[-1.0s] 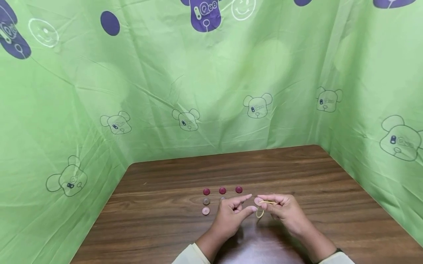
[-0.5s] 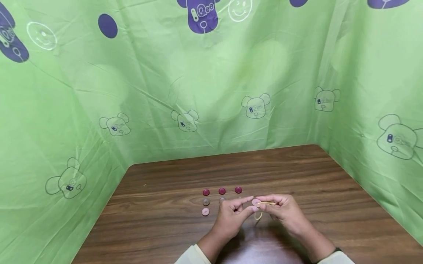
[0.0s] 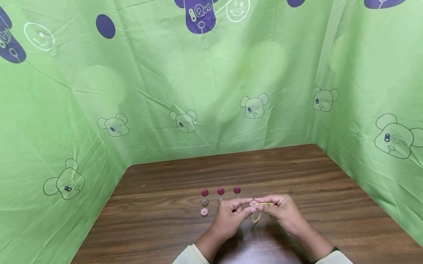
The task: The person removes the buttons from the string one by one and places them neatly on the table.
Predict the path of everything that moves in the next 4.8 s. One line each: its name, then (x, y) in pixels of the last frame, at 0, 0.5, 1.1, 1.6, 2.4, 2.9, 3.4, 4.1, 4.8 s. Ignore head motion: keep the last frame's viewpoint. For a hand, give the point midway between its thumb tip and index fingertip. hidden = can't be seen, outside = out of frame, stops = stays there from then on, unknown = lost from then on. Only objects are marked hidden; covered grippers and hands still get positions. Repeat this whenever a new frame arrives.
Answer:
pink button: (253, 204) (253, 205) (250, 202) (250, 202) (248, 203) (248, 203) (247, 203) (244, 202) (240, 206)
yellow string: (260, 205) (260, 206) (258, 201) (262, 196) (268, 191) (273, 187) (279, 184) (286, 182) (287, 180)
left hand: (254, 207) (254, 208) (251, 206) (250, 206) (249, 206) (248, 206) (247, 206) (243, 204) (241, 207)
right hand: (256, 207) (255, 208) (261, 202) (268, 195) (274, 190) (281, 184) (293, 179) stops

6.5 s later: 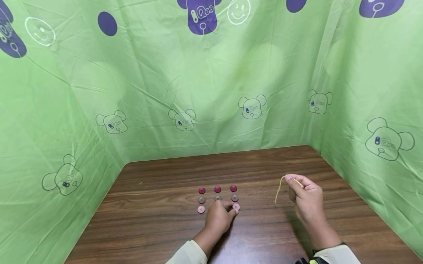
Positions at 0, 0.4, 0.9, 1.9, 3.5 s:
yellow string: (282, 179) (282, 179) (278, 180) (277, 195) (278, 194)
left hand: (236, 209) (236, 209) (230, 206) (219, 200) (210, 198)
right hand: (288, 178) (288, 178) (283, 180) (280, 181) (293, 190)

